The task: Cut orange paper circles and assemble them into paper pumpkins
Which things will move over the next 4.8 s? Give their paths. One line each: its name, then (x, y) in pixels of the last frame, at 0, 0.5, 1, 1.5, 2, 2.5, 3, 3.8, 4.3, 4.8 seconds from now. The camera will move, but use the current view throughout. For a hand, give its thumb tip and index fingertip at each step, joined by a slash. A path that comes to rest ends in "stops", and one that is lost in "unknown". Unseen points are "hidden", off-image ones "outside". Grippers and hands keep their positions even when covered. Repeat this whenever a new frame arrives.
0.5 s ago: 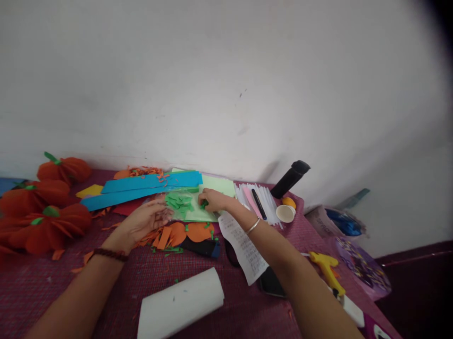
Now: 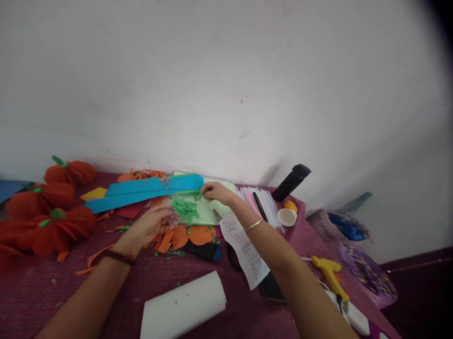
clear plastic bag of green paper strips: (184, 205) (173, 198) (167, 194) (168, 190) (164, 195) (164, 196) (160, 194) (153, 190) (147, 185) (149, 187)
left hand: (176, 212)/(175, 210) (159, 205)/(158, 203) (154, 203)/(153, 201) (158, 205)/(156, 202) (157, 208)/(153, 203) (158, 200)/(152, 201) unknown
right hand: (204, 198)/(200, 195) (200, 200)/(196, 197) (187, 212)/(182, 209) (188, 191)/(185, 189) (194, 187)/(190, 185) (176, 197)/(170, 195) (162, 226)/(165, 226) (166, 212)/(163, 214) (153, 223)/(154, 224) (150, 223)/(152, 222)

